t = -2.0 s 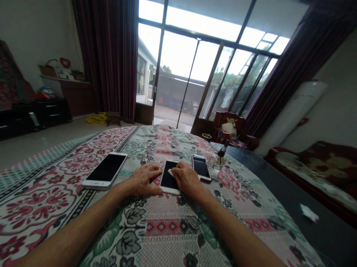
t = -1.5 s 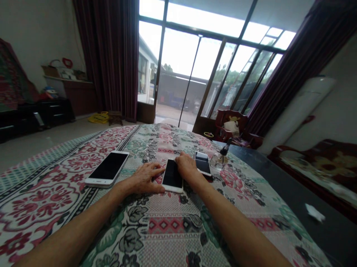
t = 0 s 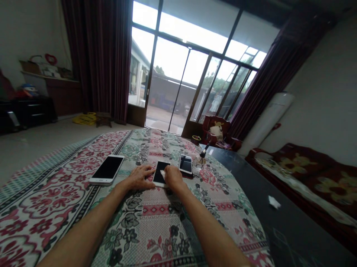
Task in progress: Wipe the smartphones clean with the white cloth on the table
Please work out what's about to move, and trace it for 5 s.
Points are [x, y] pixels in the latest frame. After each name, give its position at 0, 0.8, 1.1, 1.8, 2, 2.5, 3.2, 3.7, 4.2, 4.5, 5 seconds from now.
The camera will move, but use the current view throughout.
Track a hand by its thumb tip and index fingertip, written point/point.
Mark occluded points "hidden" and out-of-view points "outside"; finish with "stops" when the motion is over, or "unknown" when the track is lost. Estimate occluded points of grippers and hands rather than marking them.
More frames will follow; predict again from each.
small white cloth: [163, 174] [158, 163] [157, 169] [154, 183] [154, 183] [155, 184] [161, 178] [158, 182] [161, 168] [162, 161] [157, 166]
right hand: [167, 173]/[166, 173] [161, 162]/[159, 164] [159, 169]/[158, 172] [157, 182]/[155, 185] [157, 184]/[155, 186] [158, 185]/[155, 185] [163, 182]/[161, 183] [163, 186]/[160, 184] [164, 168]/[162, 172] [164, 160]/[161, 164] [160, 168]/[156, 170]

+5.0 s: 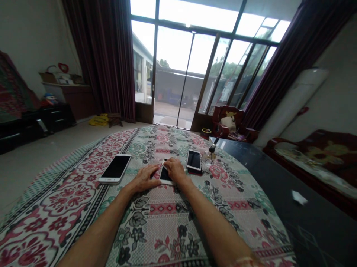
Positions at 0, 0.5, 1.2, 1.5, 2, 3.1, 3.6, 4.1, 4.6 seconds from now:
small white cloth: [163, 163] [161, 176] [172, 164] hidden hidden [165, 162] [163, 165] [159, 179] [164, 176]
right hand: [167, 166]/[163, 167] [165, 179]/[161, 180] [176, 167]/[172, 169] [175, 160]/[172, 161] [168, 164]/[163, 165] [168, 162]/[165, 164] [168, 166]/[164, 168] [166, 182]/[162, 185] [170, 180]/[166, 181]

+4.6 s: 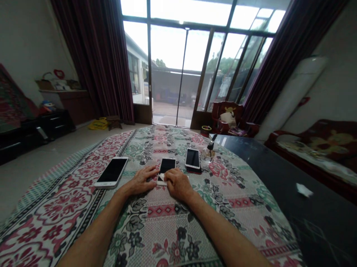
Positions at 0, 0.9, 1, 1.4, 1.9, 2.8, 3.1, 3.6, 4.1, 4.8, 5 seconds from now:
small white cloth: [162, 177] [170, 172] [170, 170] [171, 165] [163, 172] [160, 172] [160, 173] [163, 157] [158, 171] [163, 157] [162, 157]
right hand: [168, 180]/[164, 182] [174, 177]/[171, 178] [174, 178]/[169, 176] [175, 173]/[170, 170] [168, 178]/[163, 178] [165, 180]/[162, 181] [166, 179]/[162, 181] [169, 161]/[163, 163] [163, 178]/[158, 178] [169, 161]/[164, 164] [169, 162]/[163, 163]

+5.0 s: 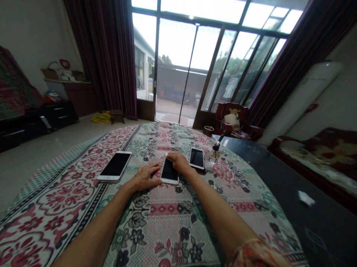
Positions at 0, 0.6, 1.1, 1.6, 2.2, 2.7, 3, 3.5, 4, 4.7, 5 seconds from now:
small white cloth: [166, 155] [168, 163] [163, 178] [166, 158] [162, 166] [159, 180] [167, 172] [166, 173] [169, 168] hidden hidden
left hand: [160, 181]/[161, 168] [160, 181]/[162, 167] [160, 181]/[161, 168] [160, 181]/[162, 167] [158, 180]/[162, 168] [154, 175]/[162, 169] [154, 176]/[163, 169] [159, 177]/[163, 170] [160, 180]/[163, 168] stops
right hand: [173, 160]/[167, 161] [174, 170]/[167, 169] [170, 186]/[163, 186] [173, 164]/[167, 165] [168, 174]/[161, 171] [166, 188]/[159, 189] [174, 179]/[166, 178] [172, 180]/[166, 180] [174, 175]/[168, 172] [169, 164]/[166, 165] [175, 160]/[171, 160]

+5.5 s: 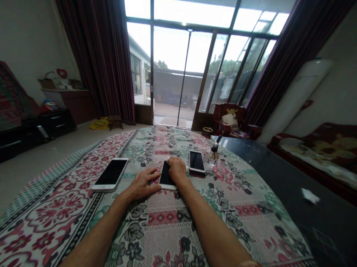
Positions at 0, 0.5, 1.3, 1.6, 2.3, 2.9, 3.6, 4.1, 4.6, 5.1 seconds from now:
small white cloth: hidden [167, 162] [164, 163] [160, 177] [159, 186] [168, 173] [173, 174] [171, 181] [168, 182] [162, 186]
left hand: [159, 187]/[161, 174] [159, 186]/[160, 173] [159, 186]/[160, 173] [159, 189]/[159, 170] [158, 191]/[161, 175] [157, 193]/[161, 174] [162, 189]/[163, 172] [159, 195]/[163, 173] [159, 196]/[163, 173] [159, 183]/[164, 176]
right hand: [171, 165]/[166, 165] [170, 167]/[165, 167] [171, 167]/[165, 169] [168, 183]/[159, 182] [169, 192]/[160, 194] [177, 178]/[169, 179] [180, 181]/[172, 181] [179, 185]/[172, 188] [175, 188]/[170, 193] [170, 189]/[163, 187]

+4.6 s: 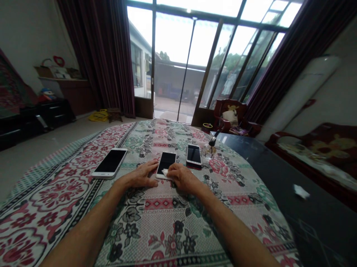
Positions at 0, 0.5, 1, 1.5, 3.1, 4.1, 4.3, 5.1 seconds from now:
small white cloth: [165, 172] [160, 176] [156, 178] [197, 178] [165, 173] [162, 158] [162, 156] [158, 174]
left hand: [156, 184]/[161, 164] [156, 172]/[162, 166] stops
right hand: [172, 178]/[166, 182] [167, 178]/[160, 176] [160, 181]/[159, 183] [172, 182]/[173, 188] [169, 171]/[168, 174] [168, 157]/[162, 157] [169, 161]/[161, 159] [168, 181]/[158, 179]

